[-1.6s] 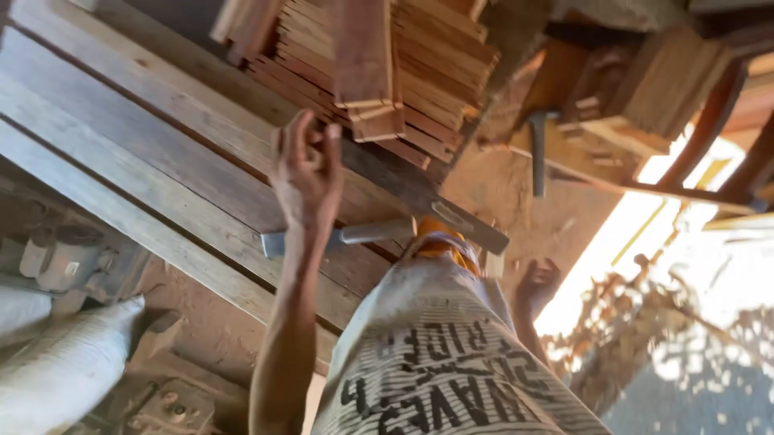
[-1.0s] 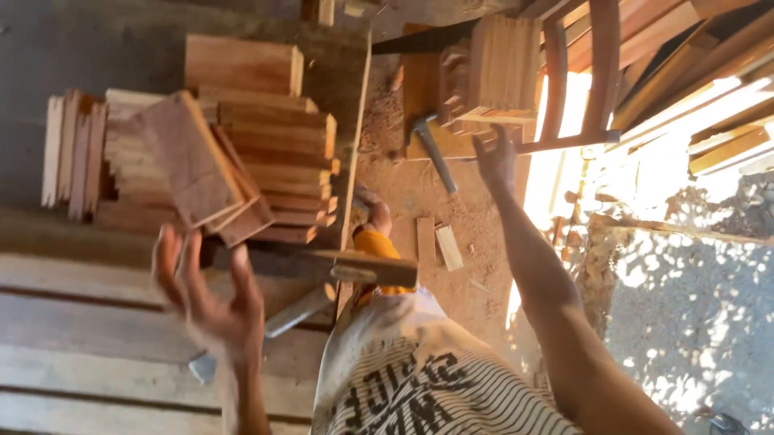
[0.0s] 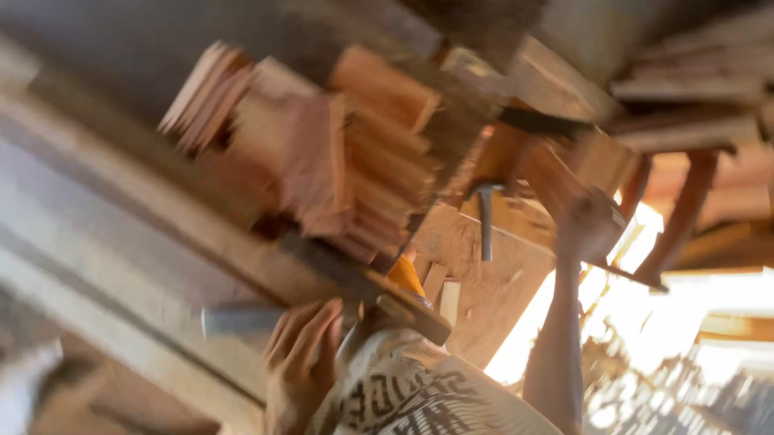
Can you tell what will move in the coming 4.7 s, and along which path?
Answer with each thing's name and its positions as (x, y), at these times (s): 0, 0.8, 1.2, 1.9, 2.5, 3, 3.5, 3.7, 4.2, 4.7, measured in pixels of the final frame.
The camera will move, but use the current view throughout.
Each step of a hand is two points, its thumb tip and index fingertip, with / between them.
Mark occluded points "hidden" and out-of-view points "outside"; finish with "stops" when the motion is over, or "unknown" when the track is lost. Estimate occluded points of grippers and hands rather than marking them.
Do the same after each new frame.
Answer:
slotted wooden board: (556, 184) outside outside outside outside outside outside outside outside (135, 341)
wide chisel with wooden handle: (260, 320) (260, 320) (271, 369) outside outside outside (192, 403) (243, 379) (286, 382) (291, 371)
left hand: (325, 315)/(321, 300) outside outside outside outside outside outside outside outside (142, 370)/(113, 363)
right hand: (574, 199)/(578, 198) outside/(217, 418) (279, 404)/(247, 384) outside outside outside (214, 432)/(173, 426) (246, 403)/(207, 386) (291, 400)/(264, 381) (165, 338)/(139, 324)

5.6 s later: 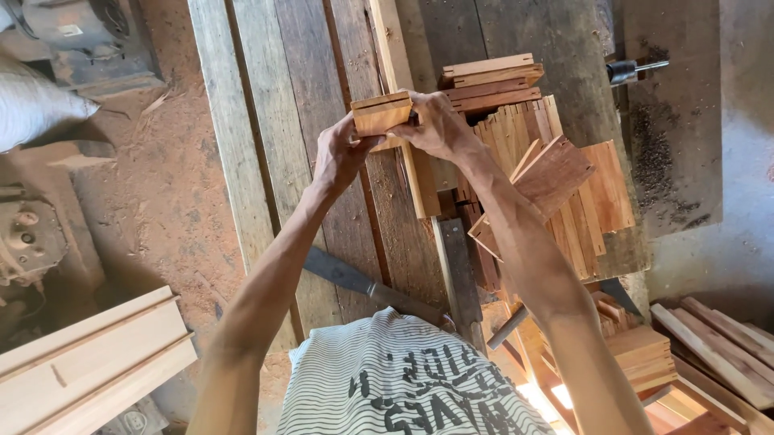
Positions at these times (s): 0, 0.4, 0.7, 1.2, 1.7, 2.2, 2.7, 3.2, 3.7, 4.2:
slotted wooden board: (382, 118) (383, 115) (384, 109) (381, 98) (377, 76) (337, 36) (345, 93) (382, 119) (385, 117) (385, 108)
left hand: (382, 136)/(373, 112) (383, 133)/(372, 108) (384, 126)/(373, 102) (382, 113)/(367, 96) (377, 88)/(365, 70) (375, 77)/(318, 38) (349, 122)/(345, 104) (382, 139)/(376, 113) (384, 130)/(374, 110) (385, 121)/(373, 102)
right hand: (391, 132)/(403, 93) (389, 129)/(402, 98) (389, 122)/(397, 97) (386, 112)/(397, 85) (384, 90)/(393, 64) (365, 75)/(372, 53) (376, 116)/(376, 89) (394, 134)/(393, 110) (393, 126)/(397, 106) (391, 119)/(401, 91)

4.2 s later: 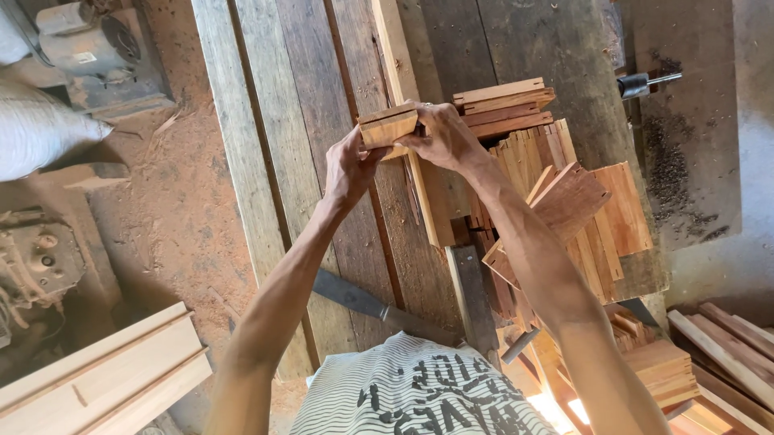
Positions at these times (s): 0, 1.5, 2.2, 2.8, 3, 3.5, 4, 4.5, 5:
slotted wooden board: (389, 130) (387, 146) (388, 135) (384, 119) (381, 104) (387, 139) (391, 263) (332, 230) (360, 166)
left hand: (389, 145)/(377, 126) (359, 166)/(347, 144) (388, 154)/(377, 139) (381, 135)/(367, 130) (377, 118)/(364, 110) (340, 137)/(330, 108) (373, 291)/(372, 249) (300, 318)/(222, 327) (338, 179)/(358, 163)
right hand: (396, 141)/(405, 112) (397, 147)/(398, 124) (398, 148)/(407, 112) (396, 131)/(405, 92) (390, 115)/(400, 76) (412, 150)/(413, 138) (469, 287)/(464, 285) (382, 247)/(384, 230) (363, 187)/(371, 171)

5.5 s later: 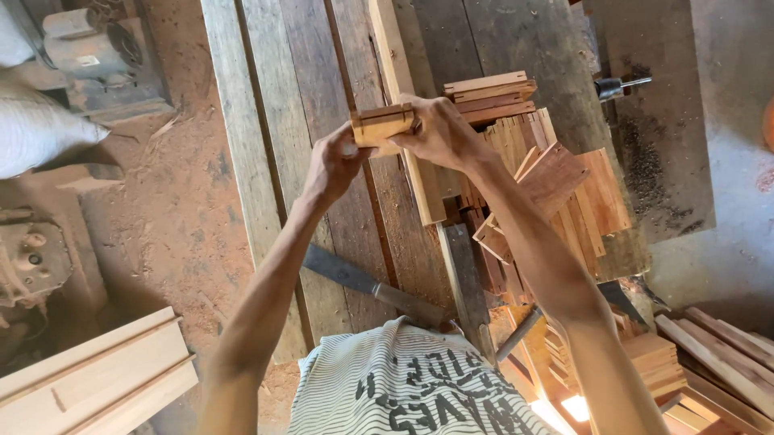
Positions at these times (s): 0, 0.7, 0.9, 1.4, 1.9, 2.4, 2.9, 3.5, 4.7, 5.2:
slotted wooden board: (383, 128) (383, 123) (384, 125) (381, 113) (382, 93) (613, 206) (454, 418) hidden (454, 339) (454, 339)
left hand: (373, 148)/(370, 124) (382, 130)/(376, 110) (382, 128)/(376, 108) (380, 116)/(369, 105) (382, 99)/(376, 81) (598, 292)/(644, 241) (541, 282)/(526, 286) (496, 288)/(489, 284) unknown
right hand: (396, 137)/(392, 114) (397, 125)/(407, 94) (397, 126)/(406, 93) (394, 113)/(406, 80) (398, 90)/(403, 71) (677, 291)/outside (473, 406)/(483, 427) (482, 395)/outside (587, 337)/(616, 337) (606, 330)/(613, 343)

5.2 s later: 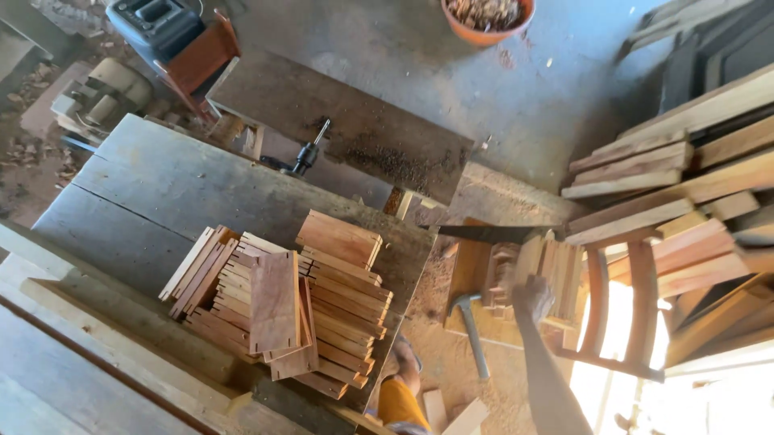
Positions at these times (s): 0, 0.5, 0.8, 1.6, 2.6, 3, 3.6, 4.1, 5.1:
slotted wooden board: (528, 266) (412, 358) outside outside outside outside outside outside (127, 412)
right hand: (515, 278)/(532, 279) (492, 376)/(491, 339) outside outside outside outside outside outside (142, 405)/(138, 388)

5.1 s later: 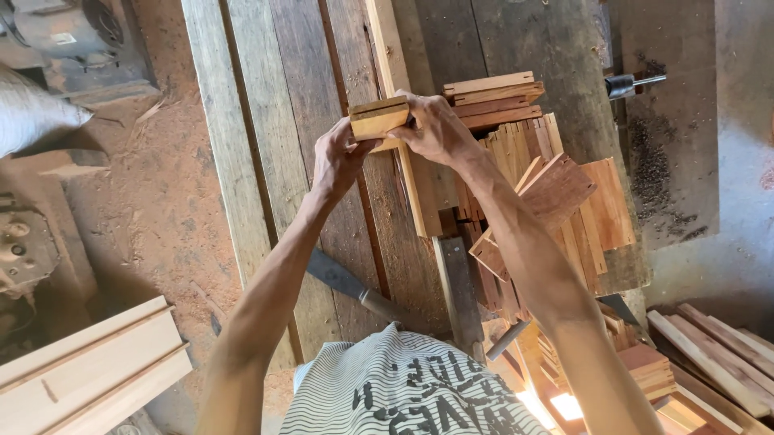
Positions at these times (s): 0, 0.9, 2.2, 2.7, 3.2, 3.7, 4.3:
slotted wooden board: (380, 122) (368, 87) (382, 136) (384, 130) (379, 113) (368, 59) (358, 128)
left hand: (378, 138)/(370, 115) (367, 100)/(358, 76) (381, 155)/(373, 136) (384, 146)/(375, 130) (379, 126)/(365, 112) (372, 76)/(343, 37) (360, 149)/(354, 123)
right hand: (388, 128)/(394, 110) (378, 93)/(381, 75) (392, 147)/(396, 125) (395, 136)/(403, 107) (389, 119)/(400, 89) (373, 71)/(387, 53) (373, 126)/(374, 91)

